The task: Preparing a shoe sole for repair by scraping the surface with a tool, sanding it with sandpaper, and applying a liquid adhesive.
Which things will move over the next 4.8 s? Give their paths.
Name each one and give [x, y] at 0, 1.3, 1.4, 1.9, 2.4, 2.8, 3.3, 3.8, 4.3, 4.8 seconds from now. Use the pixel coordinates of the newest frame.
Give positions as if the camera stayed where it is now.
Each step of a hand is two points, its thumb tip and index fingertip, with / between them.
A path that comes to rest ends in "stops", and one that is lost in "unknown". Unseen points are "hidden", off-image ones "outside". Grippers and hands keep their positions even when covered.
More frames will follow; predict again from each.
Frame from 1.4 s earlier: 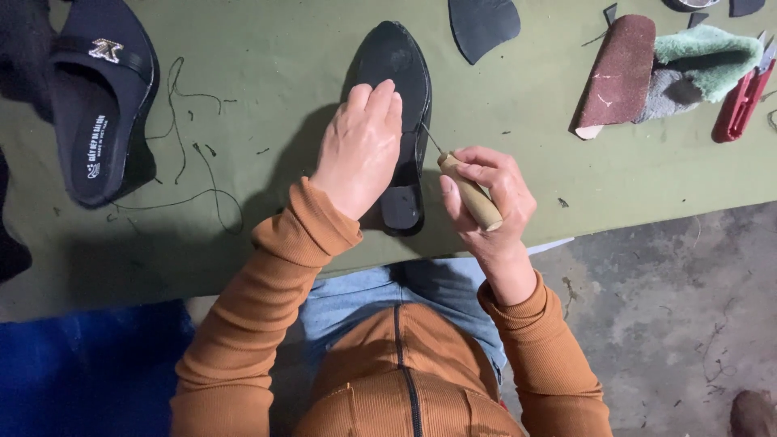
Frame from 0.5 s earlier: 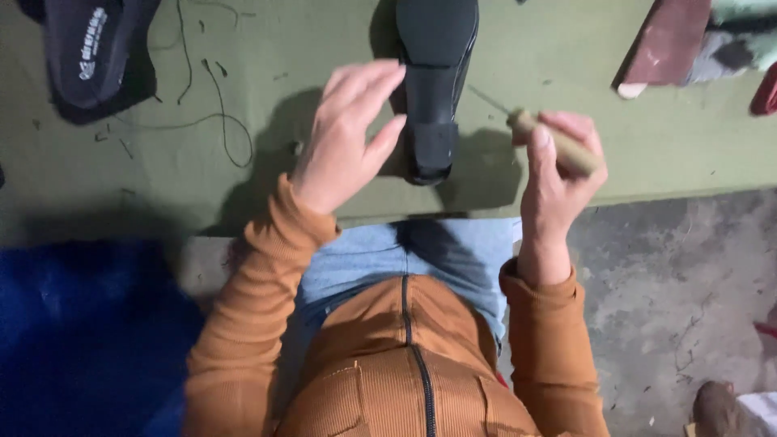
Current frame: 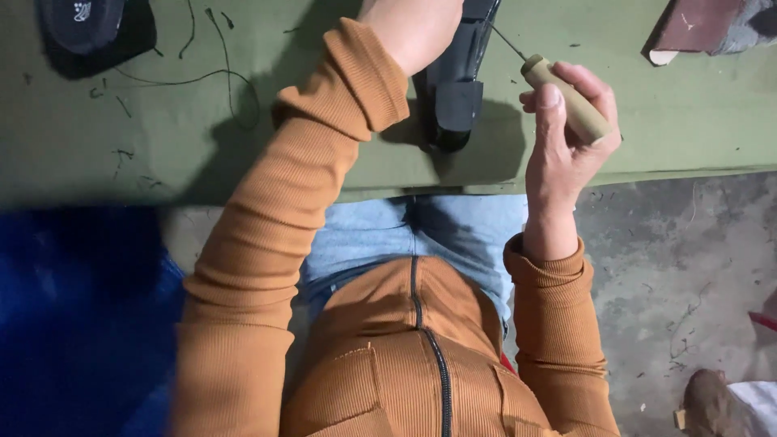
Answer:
wooden-handled awl: [562, 97] [589, 100] [596, 80] outside outside outside outside stops
left hand: [430, 12]/[423, 20] outside outside outside outside outside [398, 8]/outside [364, 78]/[383, 51] [377, 120]/[392, 100] [384, 128]/[397, 111]
right hand: [551, 88]/[555, 71] [570, 91]/[594, 63] [584, 71]/[602, 44] outside outside outside outside outside unknown

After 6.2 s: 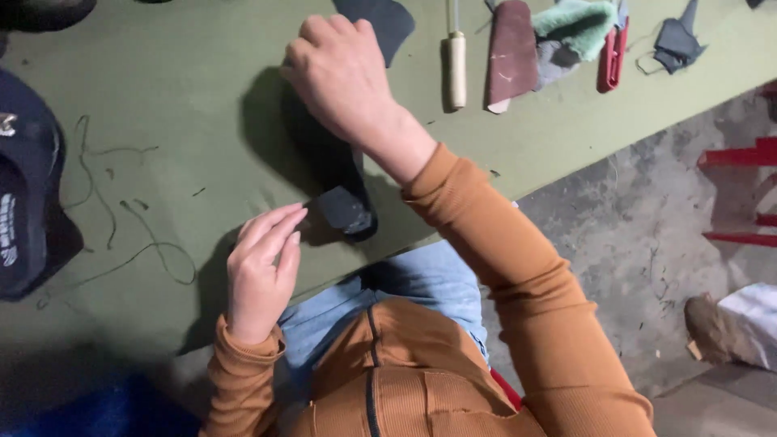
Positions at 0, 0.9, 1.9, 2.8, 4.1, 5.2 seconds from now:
translucent glue bottle: outside outside outside [424, 125] outside outside
left hand: [289, 231]/[304, 211] [314, 185]/[323, 164] [315, 158]/[327, 136] [320, 122]/[321, 82] [315, 131]/[315, 91] [329, 146]/[330, 109]
right hand: [283, 65]/[308, 66] outside outside [410, 144]/[426, 112] outside [637, 60]/[672, 35]

